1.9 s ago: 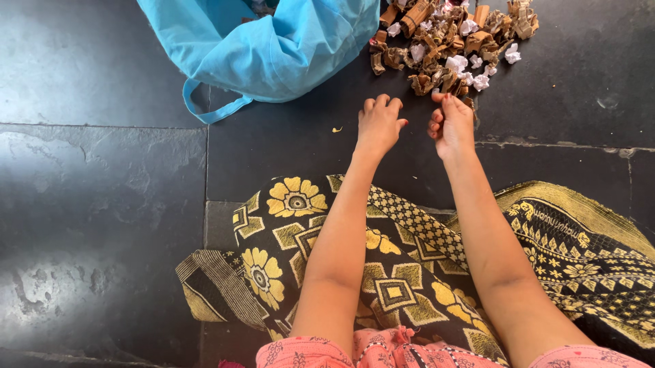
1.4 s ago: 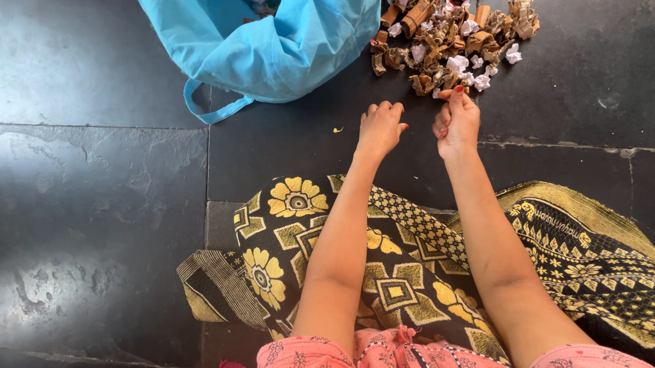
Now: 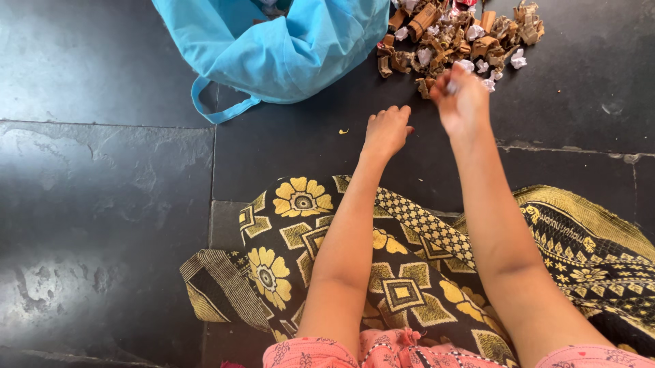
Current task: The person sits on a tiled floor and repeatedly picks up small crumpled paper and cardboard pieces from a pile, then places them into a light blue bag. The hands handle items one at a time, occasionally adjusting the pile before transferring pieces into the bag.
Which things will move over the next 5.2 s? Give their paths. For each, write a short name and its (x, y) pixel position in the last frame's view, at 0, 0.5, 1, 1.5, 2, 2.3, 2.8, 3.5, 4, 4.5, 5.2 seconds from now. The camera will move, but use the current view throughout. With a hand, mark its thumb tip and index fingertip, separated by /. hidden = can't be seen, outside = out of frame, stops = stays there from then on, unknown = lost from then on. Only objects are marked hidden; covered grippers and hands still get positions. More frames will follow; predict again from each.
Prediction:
small crumpled white paper scrap: (443, 96) (443, 96) (447, 93) (410, 123) hidden hidden hidden hidden hidden (427, 105) hidden
left hand: (411, 131)/(404, 119) (412, 126)/(402, 115) (410, 131)/(402, 120) (408, 130)/(403, 118) (411, 111)/(410, 106) (409, 107)/(408, 98) (409, 97)/(400, 95) (409, 103)/(405, 101) stops

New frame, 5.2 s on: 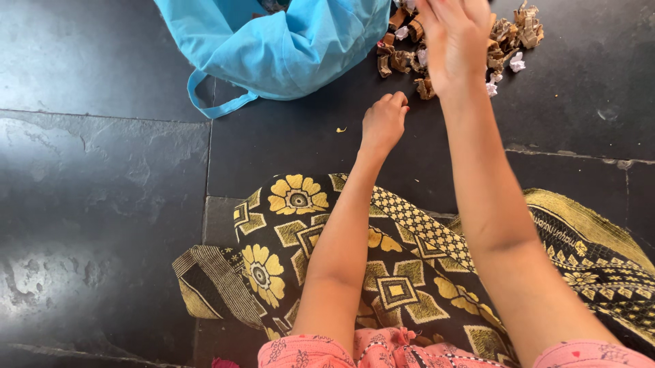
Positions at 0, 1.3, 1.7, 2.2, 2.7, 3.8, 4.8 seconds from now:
crumpled brown cardboard piece: hidden (445, 128) (423, 109) (425, 100) (431, 108) (450, 124) (439, 107)
left hand: (407, 107)/(402, 105) (408, 115)/(403, 108) (420, 119)/(419, 96) (419, 113)/(425, 93) (423, 117)/(420, 102) (427, 119)/(425, 102) (424, 124)/(427, 106)
right hand: (440, 10)/(445, 15) (453, 122)/(449, 116) (435, 101)/(435, 89) (449, 102)/(458, 71) (426, 114)/(428, 87) (473, 94)/(450, 97) (426, 109)/(434, 89)

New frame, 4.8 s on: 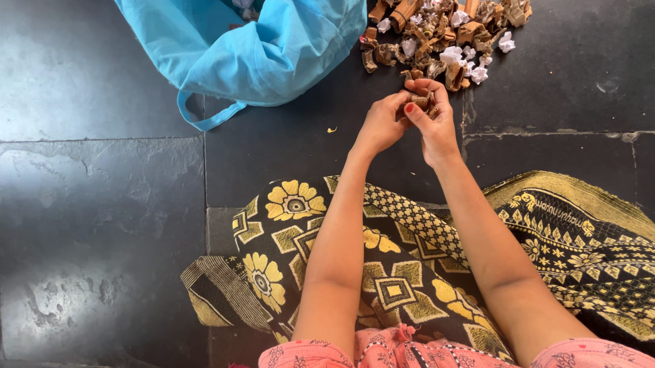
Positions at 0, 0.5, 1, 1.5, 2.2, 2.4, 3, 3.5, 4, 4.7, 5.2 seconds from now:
crumpled brown cardboard piece: (421, 103) (418, 103) (419, 100) (428, 102) (429, 96) (432, 95) (494, 109) (478, 103) (453, 104) (463, 111) (434, 100)
left hand: (413, 119)/(414, 100) (416, 118)/(416, 100) (419, 121)/(414, 98) (425, 125)/(422, 97) (426, 116)/(424, 100) (427, 118)/(425, 107) (406, 102)/(405, 95) (403, 104)/(402, 101) (402, 106)/(402, 102) (401, 110)/(399, 105) (401, 112)/(397, 106)
right hand: (411, 105)/(419, 83) (417, 97)/(415, 84) (418, 111)/(413, 79) (434, 107)/(437, 81) (430, 94)/(442, 71) (430, 92)/(437, 76) (536, 72)/(504, 87) (496, 79)/(491, 69) (457, 85)/(452, 77) (466, 79)/(460, 83) (448, 80)/(441, 80)

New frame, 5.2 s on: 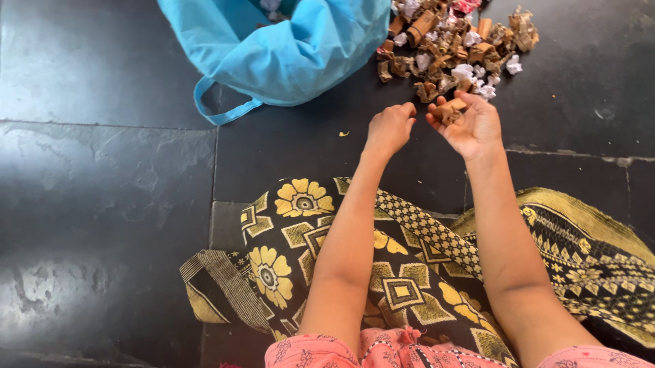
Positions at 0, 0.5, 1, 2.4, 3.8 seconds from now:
small brown cardboard scrap: (478, 97) (478, 97) (478, 97) hidden (431, 113)
left hand: (414, 120)/(411, 114) (412, 119)/(408, 113) (410, 127)/(407, 121) (421, 123)/(416, 113) (422, 118)/(434, 104)
right hand: (462, 92)/(456, 92) outside (492, 106)/(488, 98) (421, 112)/(407, 119) (443, 104)/(422, 112)

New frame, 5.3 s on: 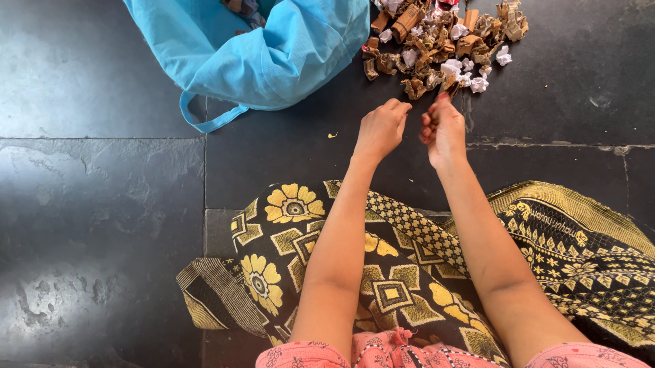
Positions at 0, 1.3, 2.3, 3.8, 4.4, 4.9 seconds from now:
crumpled white paper ball: (479, 85) (479, 85) (471, 113) (445, 125) stops
right hand: (444, 95)/(435, 114) (526, 77)/(527, 60) (463, 114)/(477, 103) (444, 101)/(444, 91) (443, 94)/(432, 96) (447, 103)/(448, 96)

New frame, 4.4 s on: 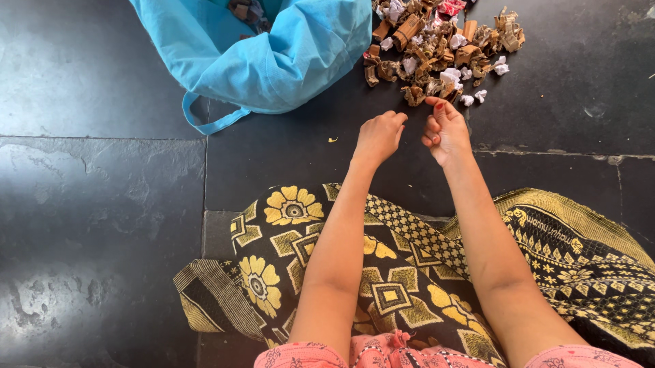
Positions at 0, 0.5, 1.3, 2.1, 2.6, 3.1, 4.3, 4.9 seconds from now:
small crumpled white paper ball: (480, 96) (480, 96) (480, 96) (480, 96) (480, 96) (489, 106) hidden hidden
left hand: (402, 126)/(404, 121) (402, 126)/(404, 120) (402, 126)/(403, 121) (404, 128)/(404, 122) (407, 131)/(408, 124) (403, 132)/(404, 125) (410, 112)/(397, 117) (390, 111)/(398, 100)
right hand: (440, 100)/(428, 101) (444, 108)/(444, 102) (450, 95)/(448, 127) (379, 2)/outside (509, 104)/(508, 89) (479, 117)/(477, 104) (424, 105)/(414, 119) (419, 111)/(414, 124)

